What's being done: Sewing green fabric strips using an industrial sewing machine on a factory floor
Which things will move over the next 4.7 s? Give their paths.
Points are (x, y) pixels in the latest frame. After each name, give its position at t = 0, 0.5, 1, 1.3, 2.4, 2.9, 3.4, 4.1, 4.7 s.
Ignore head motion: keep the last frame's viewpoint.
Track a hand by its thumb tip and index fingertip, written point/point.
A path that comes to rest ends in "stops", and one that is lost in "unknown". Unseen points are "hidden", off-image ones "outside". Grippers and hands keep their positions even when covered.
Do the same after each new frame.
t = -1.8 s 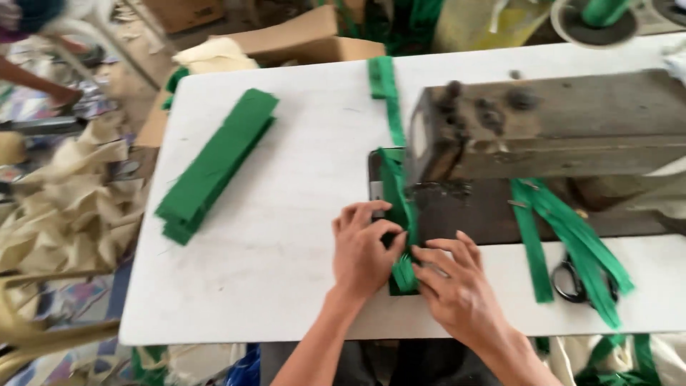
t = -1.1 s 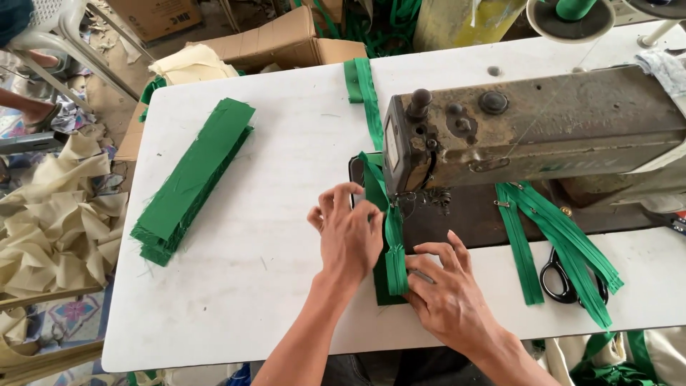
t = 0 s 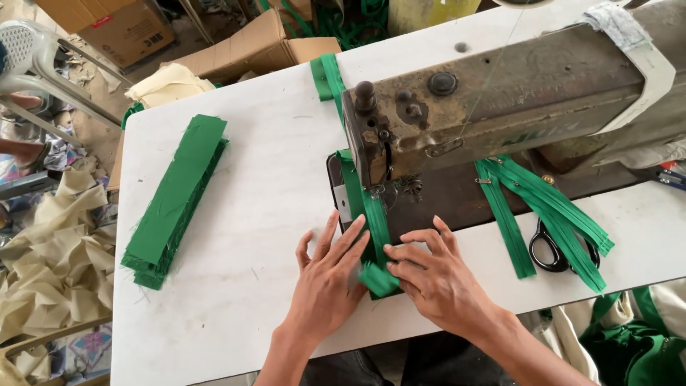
green fabric strip with zipper attached: (370, 223) (368, 222) (365, 217) (362, 198) (353, 187) (349, 182) (349, 179) (352, 178) (352, 186)
left hand: (366, 279)/(368, 234) (372, 279)/(372, 227) (377, 280)/(378, 234) (373, 256)/(370, 212) (372, 238)/(372, 229) (372, 234)/(376, 220) (373, 227)/(375, 221) (369, 217)/(365, 217) (357, 251)/(370, 227)
right hand: (395, 279)/(391, 272) (398, 274)/(393, 272) (397, 284)/(390, 275) (390, 259)/(401, 259) (383, 238)/(397, 237) (385, 232)/(384, 217) (384, 225)/(386, 228) (375, 213)/(379, 213) (382, 253)/(386, 233)

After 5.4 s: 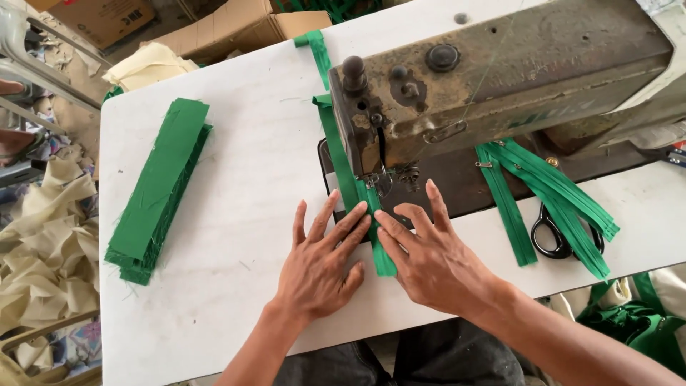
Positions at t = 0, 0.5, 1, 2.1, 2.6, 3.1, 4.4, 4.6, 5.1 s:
green fabric strip with zipper attached: (350, 180) (346, 174) (333, 153) (344, 162) (360, 179) (362, 182) (355, 158) (359, 163) (357, 153)
left hand: (361, 264)/(371, 217) (375, 269)/(375, 218) (365, 247)/(367, 196) (380, 218)/(367, 203) (388, 235)/(374, 221) (388, 239)/(374, 225) (374, 216)/(363, 195) (359, 211)/(360, 189) (350, 200)/(347, 210)
right hand: (393, 259)/(385, 232) (363, 295)/(376, 238) (359, 295)/(371, 218) unknown

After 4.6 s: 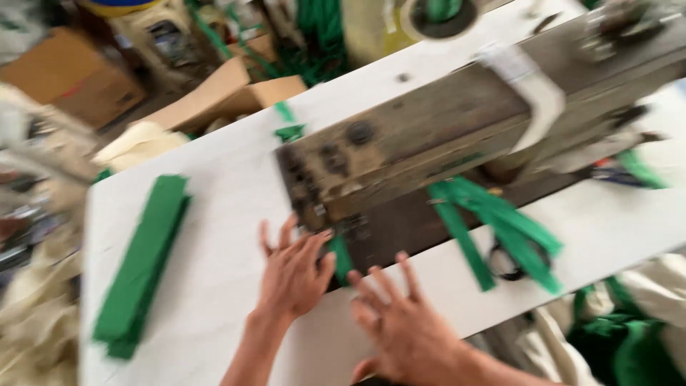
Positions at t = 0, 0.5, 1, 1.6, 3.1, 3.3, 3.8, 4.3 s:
green fabric strip with zipper attached: (316, 212) (316, 203) (291, 177) (278, 155) stops
green fabric strip: (141, 257) (141, 257) (141, 257) (141, 257) (274, 320) (280, 304) (335, 311) (334, 312)
left hand: (329, 253)/(329, 232) (322, 244)/(321, 254) (316, 219)/(317, 199) (292, 202)/(277, 175) (288, 298)/(308, 302) (289, 297)/(276, 277) (342, 305)/(327, 269) (344, 308)/(327, 274)
right hand: (353, 373)/(357, 302) (364, 295)/(356, 295) (328, 343)/(342, 271) (337, 333)/(350, 274) outside/(318, 346) outside/(317, 359) (474, 206)/(472, 192) (480, 205)/(492, 197)

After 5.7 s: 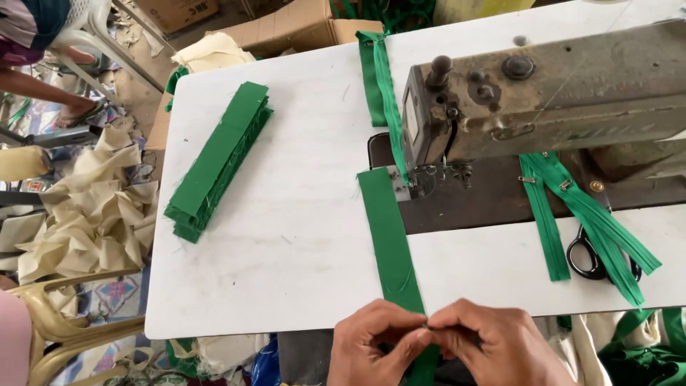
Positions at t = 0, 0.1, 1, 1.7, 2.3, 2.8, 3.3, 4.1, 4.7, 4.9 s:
green fabric strip: (393, 257) (393, 257) (406, 279) (418, 266) stops
green zipper: (427, 354) (430, 357) hidden (411, 310) (412, 318) (420, 313) (436, 313) (438, 297) (434, 288) (435, 287)
left hand: (428, 327)/(425, 321) (429, 331)/(427, 329) (407, 244)/(398, 217) (424, 265)/(412, 230) (427, 259)/(417, 239) (429, 257)/(419, 237) (428, 256)/(421, 233) (430, 258)/(421, 219) stops

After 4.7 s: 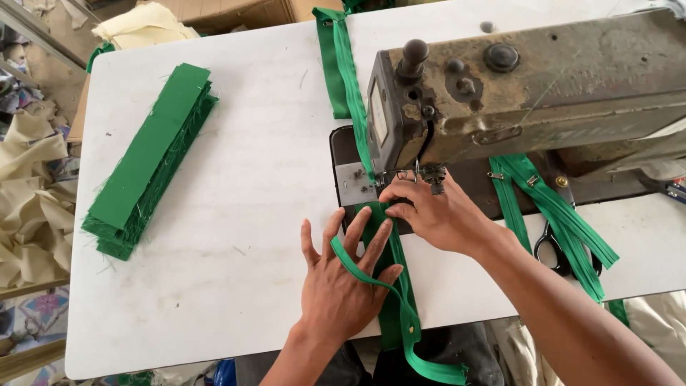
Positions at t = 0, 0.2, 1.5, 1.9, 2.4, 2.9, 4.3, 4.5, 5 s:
right hand: (392, 204)/(384, 204) (389, 200)/(385, 200) (394, 204)/(394, 212) (396, 212)/(391, 211) (398, 228)/(384, 212) (400, 252)/(397, 230) (390, 208)/(390, 196) stops

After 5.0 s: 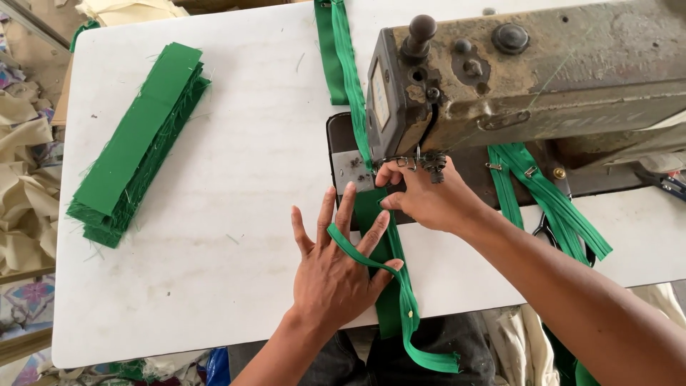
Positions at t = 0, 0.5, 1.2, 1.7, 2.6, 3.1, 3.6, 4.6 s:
green zipper: (407, 294) (407, 293) (407, 293) (407, 293) (406, 294) (407, 294) (406, 297) (399, 274)
left hand: (401, 263)/(387, 215) (401, 265)/(387, 214) (401, 265)/(387, 214) (400, 266)/(387, 214) (399, 263)/(387, 215) (400, 264)/(388, 213) (400, 266)/(388, 211) (391, 235)/(382, 186)
right hand: (385, 201)/(385, 186) (385, 201)/(385, 185) (385, 200)/(385, 186) (384, 200)/(386, 189) (383, 201)/(384, 196) (396, 196)/(387, 204) (403, 222)/(387, 216) (398, 228)/(388, 193)

